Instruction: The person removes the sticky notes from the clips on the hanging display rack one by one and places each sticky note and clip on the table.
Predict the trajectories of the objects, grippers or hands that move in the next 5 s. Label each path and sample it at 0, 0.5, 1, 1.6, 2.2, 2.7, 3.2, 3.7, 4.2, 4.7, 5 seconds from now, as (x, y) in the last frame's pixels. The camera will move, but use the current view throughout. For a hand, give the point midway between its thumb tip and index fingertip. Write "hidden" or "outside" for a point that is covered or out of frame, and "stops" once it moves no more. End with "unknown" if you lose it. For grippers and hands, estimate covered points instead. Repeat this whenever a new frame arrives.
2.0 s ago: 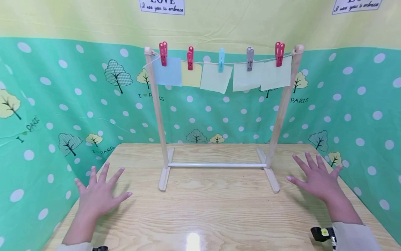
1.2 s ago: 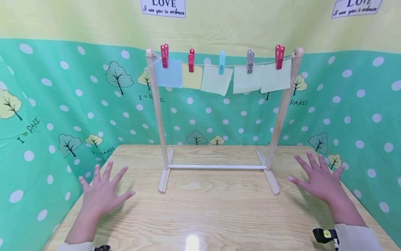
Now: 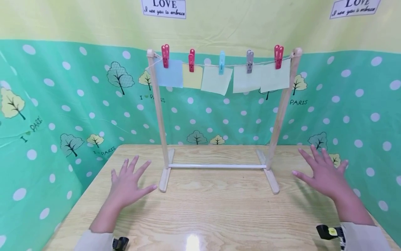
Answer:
left hand: (149, 175) (160, 174) (166, 173) (175, 167) (191, 160) (203, 155) (211, 150) (225, 143) (234, 136) (240, 128) (242, 123)
right hand: (296, 160) (296, 154) (297, 152) (298, 144) (304, 128) (307, 113) (309, 103) (305, 89) (304, 75) (306, 63) (306, 60)

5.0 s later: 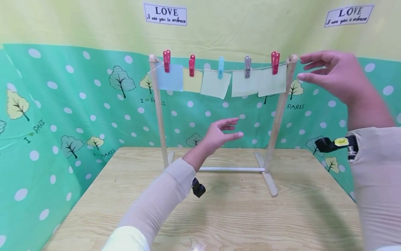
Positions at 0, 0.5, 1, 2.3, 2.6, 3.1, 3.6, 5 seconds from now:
pale green sticky note: (273, 81) (273, 81) (273, 81) (273, 81) (273, 81) (273, 82) (273, 87) (273, 103)
red clothespin: (275, 63) (275, 63) (275, 63) (275, 63) (275, 62) (277, 63) (282, 57) (282, 64)
left hand: (240, 126) (245, 120) (254, 112) (262, 96) (262, 95) (261, 96) (261, 100) (259, 114)
right hand: (301, 66) (296, 60) (287, 50) (276, 51) (275, 52) (277, 52) (283, 45) (285, 56)

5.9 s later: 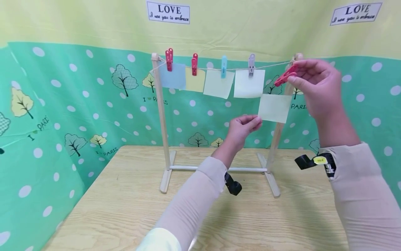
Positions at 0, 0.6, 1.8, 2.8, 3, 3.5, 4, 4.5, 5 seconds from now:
pale green sticky note: (274, 108) (274, 117) (252, 136) (231, 141) (224, 141) (207, 144) (194, 150) (177, 151) (162, 151)
red clothespin: (286, 76) (291, 91) (285, 117) (281, 136) (282, 140) (286, 146) (289, 151) (291, 154) (294, 157)
left hand: (260, 118) (259, 126) (237, 144) (216, 150) (209, 151) (192, 154) (179, 158) (162, 160) (147, 159)
right hand: (292, 69) (297, 84) (292, 116) (287, 137) (287, 141) (292, 147) (294, 153) (296, 156) (299, 159)

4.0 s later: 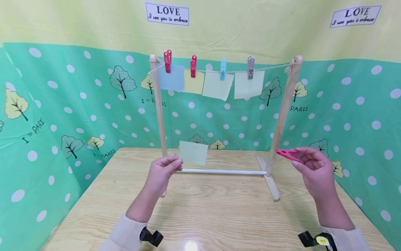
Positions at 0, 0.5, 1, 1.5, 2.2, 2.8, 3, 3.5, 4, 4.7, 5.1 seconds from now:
pale green sticky note: (193, 153) (176, 154) (160, 154) (149, 155) (138, 159) (136, 165) (137, 166) (140, 168) (144, 168) (149, 169) (150, 170)
red clothespin: (289, 154) (291, 157) (294, 160) (301, 164) (304, 167) (302, 171) (300, 173) (293, 175) (288, 175) (286, 177) (285, 177)
left hand: (178, 161) (160, 162) (144, 161) (132, 164) (122, 169) (121, 171) (122, 171) (123, 172) (129, 172) (135, 175) (137, 177)
right hand: (294, 156) (295, 159) (299, 162) (306, 166) (307, 171) (305, 174) (302, 176) (296, 178) (292, 177) (289, 179) (289, 180)

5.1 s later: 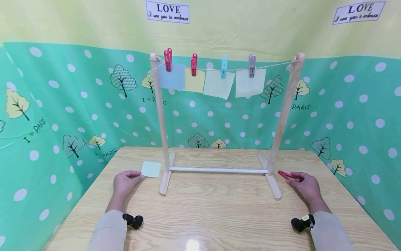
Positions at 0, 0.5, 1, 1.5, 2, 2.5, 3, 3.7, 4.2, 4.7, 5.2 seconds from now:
left hand: (138, 176) (138, 176) (137, 172) (138, 167) (144, 162) (152, 158) (166, 154) (187, 146) (201, 143) (212, 136) (225, 131)
right hand: (290, 179) (289, 178) (293, 174) (296, 167) (296, 159) (296, 151) (297, 143) (291, 135) (289, 127) (286, 113) (286, 96)

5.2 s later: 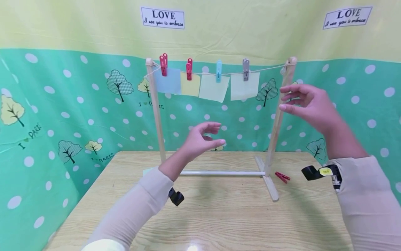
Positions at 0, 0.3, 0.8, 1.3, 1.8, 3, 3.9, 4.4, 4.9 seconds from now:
pale green sticky note: (244, 86) (244, 86) (244, 86) (244, 86) (244, 86) (243, 87) (245, 90) (246, 95) (246, 100)
gray clothespin: (246, 70) (246, 70) (246, 70) (246, 70) (246, 70) (247, 69) (251, 69) (255, 65) (257, 67)
left hand: (221, 133) (225, 128) (232, 120) (237, 111) (240, 105) (236, 101) (238, 104) (239, 109) (239, 113)
right hand: (280, 98) (280, 90) (270, 75) (260, 64) (256, 60) (245, 61) (252, 64) (258, 59) (262, 62)

